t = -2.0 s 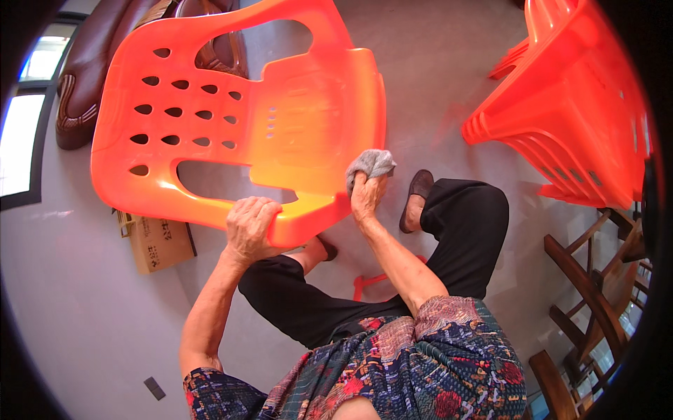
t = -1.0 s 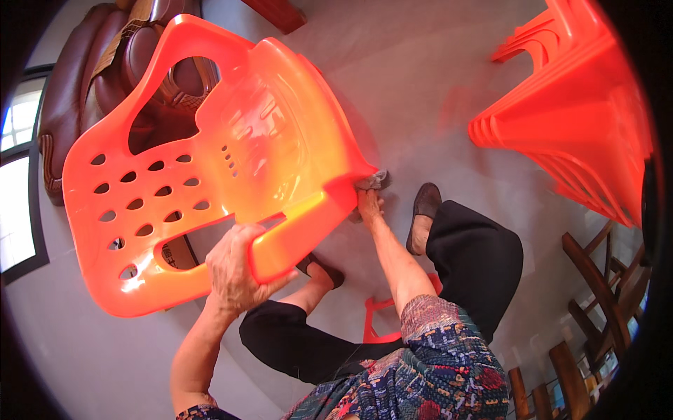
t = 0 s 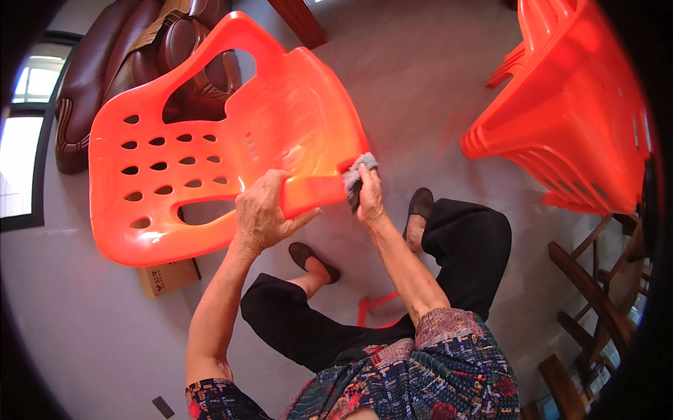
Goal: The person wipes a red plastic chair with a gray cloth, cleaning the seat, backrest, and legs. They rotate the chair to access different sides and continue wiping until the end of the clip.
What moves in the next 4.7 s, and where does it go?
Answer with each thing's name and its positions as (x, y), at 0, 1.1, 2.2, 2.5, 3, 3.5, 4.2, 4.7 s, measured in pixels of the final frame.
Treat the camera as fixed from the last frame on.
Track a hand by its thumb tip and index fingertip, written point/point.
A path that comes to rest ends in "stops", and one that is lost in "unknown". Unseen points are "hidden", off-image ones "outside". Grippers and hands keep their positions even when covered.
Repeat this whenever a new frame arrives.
red plastic armchair: (231, 152) (210, 162) (176, 205) (169, 218) (181, 198) (166, 205) (146, 205) (162, 199)
gray cloth: (359, 175) (346, 161) (243, 212) (136, 235) (242, 207) (184, 236) (96, 191) (137, 181)
left hand: (316, 209)/(287, 178) (324, 214)/(285, 163) (116, 240)/(119, 231) (110, 251)/(121, 227) (109, 247)/(120, 221) (113, 250)/(126, 218) (113, 261)/(120, 228) (120, 258)/(124, 234)
right hand: (361, 163)/(353, 164) (342, 179)/(341, 166) (237, 231)/(226, 220) (143, 257)/(131, 239) (238, 237)/(237, 214) (194, 257)/(176, 242) (106, 213)/(97, 203) (130, 201)/(131, 176)

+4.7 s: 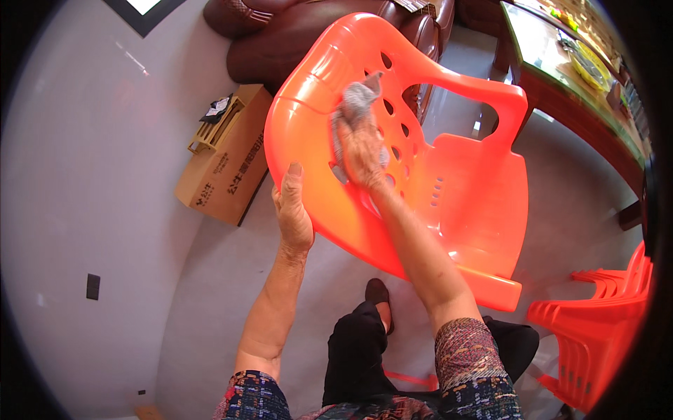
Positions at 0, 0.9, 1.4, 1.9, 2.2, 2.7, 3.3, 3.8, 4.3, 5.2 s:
red plastic armchair: (419, 184) (424, 195) (455, 217) (423, 292) (419, 293) (431, 291) (428, 268) (429, 270) (434, 271) (434, 287)
gray cloth: (359, 118) (410, 239) (435, 295) (409, 357) (410, 360) (269, 224) (476, 129) (461, 134) (323, 187) (372, 224)
left hand: (283, 170)/(300, 148) (302, 161)/(306, 142) (316, 248)/(302, 196) (302, 351)/(285, 318) (301, 353)/(285, 320) (267, 286)/(254, 227) (266, 316)/(243, 240) (266, 316)/(243, 238) (267, 311)/(239, 237) (268, 299)/(252, 233)
right hand: (334, 125)/(347, 103) (392, 263)/(404, 239) (413, 321)/(428, 301) (396, 376)/(410, 357) (392, 381)/(411, 357) (265, 277)/(256, 241) (458, 127)/(468, 130) (445, 123)/(455, 126) (305, 224)/(319, 181) (341, 236)/(346, 221)

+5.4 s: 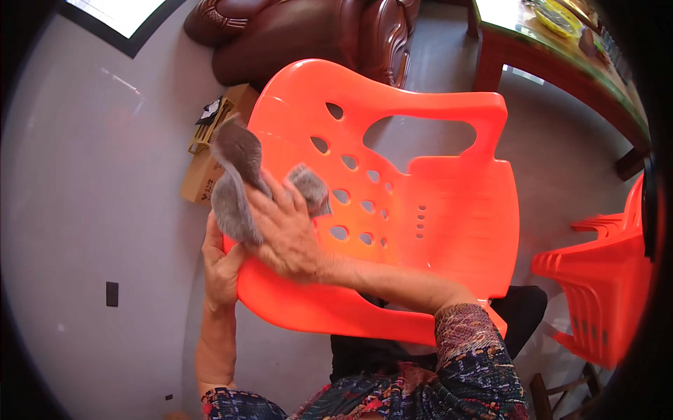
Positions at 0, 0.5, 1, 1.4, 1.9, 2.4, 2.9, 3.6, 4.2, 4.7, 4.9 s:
red plastic armchair: (395, 216) (393, 214) (397, 219) (401, 216) (400, 213) (396, 222) (403, 220) (410, 221) (416, 214) (418, 204) (419, 201)
gray cloth: (252, 187) (344, 126) (271, 272) (353, 185) (410, 210) (327, 208) (339, 302) (493, 306) (485, 201) (466, 170) (423, 171)
left hand: (247, 240)/(230, 193) (249, 226)/(240, 186) (223, 208)/(241, 183) (235, 218)/(238, 186) (234, 219)/(238, 184) (237, 213)/(242, 180) (238, 199)/(245, 173) (249, 206)/(250, 176) (243, 220)/(240, 185) (249, 230)/(228, 192) (252, 226)/(230, 189)
right hand: (255, 242)/(245, 199) (309, 139)/(320, 116) (284, 318)/(264, 290) (330, 208)/(333, 188) (387, 215)/(398, 209) (298, 228)/(308, 201) (340, 332)/(332, 313) (486, 320)/(488, 297) (474, 211)/(477, 195) (451, 166)/(464, 155) (412, 182)/(415, 166)

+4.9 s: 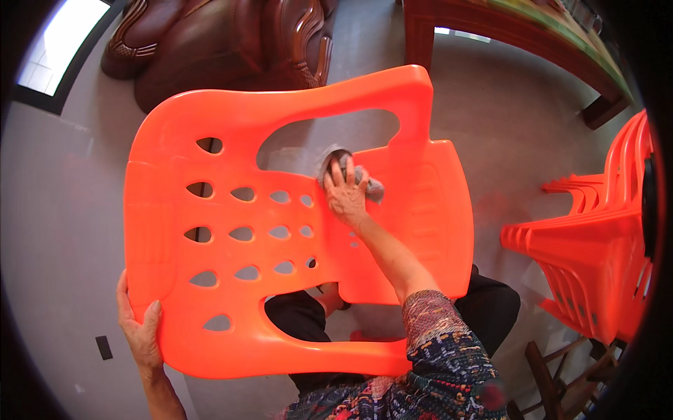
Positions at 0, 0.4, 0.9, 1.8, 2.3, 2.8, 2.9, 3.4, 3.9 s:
red plastic armchair: (321, 229) (318, 232) (308, 230) (329, 238) (322, 258) (319, 243) (316, 243) (362, 161) (388, 168)
gray cloth: (345, 171) (440, 167) (314, 87) (446, 85) (433, 214) (401, 71) (399, 74) (517, 97) (545, 178)
left hand: (155, 302)/(133, 267) (156, 302)/(134, 268) (160, 305)/(134, 268) (155, 301)/(136, 267) (240, 387)/(247, 385) (344, 359)/(358, 345) (342, 358)/(356, 345) (274, 224)/(279, 217) (276, 195)/(276, 188)
right hand: (335, 185)/(334, 167) (430, 171)/(435, 156) (293, 96)/(295, 88) (426, 74)/(417, 70) (438, 222)/(437, 215) (397, 96)/(388, 64) (399, 97)/(390, 69) (508, 108)/(521, 91) (530, 184)/(550, 158)

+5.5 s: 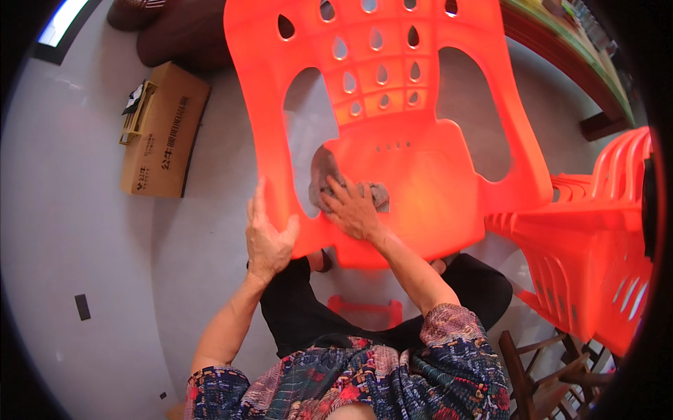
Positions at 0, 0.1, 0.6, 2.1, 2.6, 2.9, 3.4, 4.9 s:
gray cloth: (336, 183) (353, 212) (468, 218) (289, 125) (300, 160) (298, 112) (304, 192) (349, 18)
left hand: (291, 216)/(263, 178) (292, 210)/(264, 175) (292, 202)/(261, 168) (282, 198)/(261, 177) (282, 204)/(262, 180) (283, 204)/(264, 182) (270, 204)/(262, 178) (302, 219)/(276, 190)
right hand: (331, 213)/(328, 191) (348, 239)/(344, 218) (444, 216)/(465, 207) (274, 130)/(278, 120) (289, 134)/(281, 133) (296, 82)/(288, 79) (294, 204)/(296, 178) (339, 38)/(331, 21)

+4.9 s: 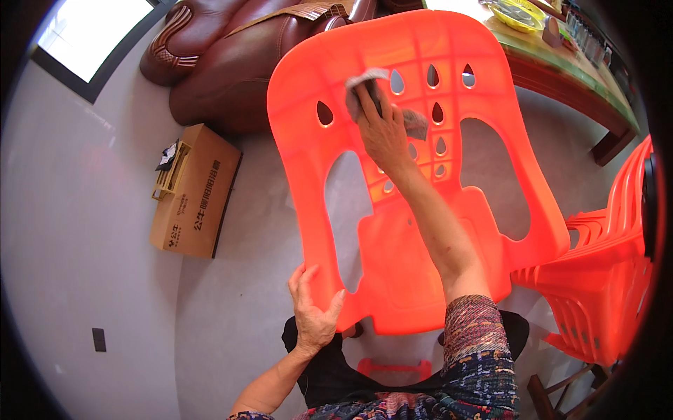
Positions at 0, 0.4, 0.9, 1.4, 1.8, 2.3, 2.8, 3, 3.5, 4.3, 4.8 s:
red plastic armchair: (416, 194) (420, 195) (422, 195) (422, 194) (421, 197) (424, 199) (423, 195) (418, 197) (429, 198) (428, 203) (426, 213)
gray cloth: (376, 99) (409, 138) (416, 95) (461, 50) (502, 112) (547, 207) (505, 256) (502, 260) (487, 282) (477, 285) (438, 300)
left hand: (342, 293)/(317, 268) (343, 291)/(317, 264) (339, 292)/(315, 263) (334, 291)/(313, 263) (329, 289)/(311, 262) (324, 276)/(309, 253) (316, 276)/(304, 251) (315, 278)/(302, 253) (323, 272)/(309, 248) (325, 274)/(310, 250) (334, 272)/(317, 248)
right hand: (369, 119)/(361, 103) (401, 153)/(393, 133) (405, 117)/(397, 94) (443, 68)/(443, 39) (486, 113)/(505, 105) (541, 200)/(546, 194) (512, 248)/(506, 244) (499, 257)/(493, 260) (483, 283)/(495, 271) (479, 274)/(499, 275) (456, 297)/(451, 305)

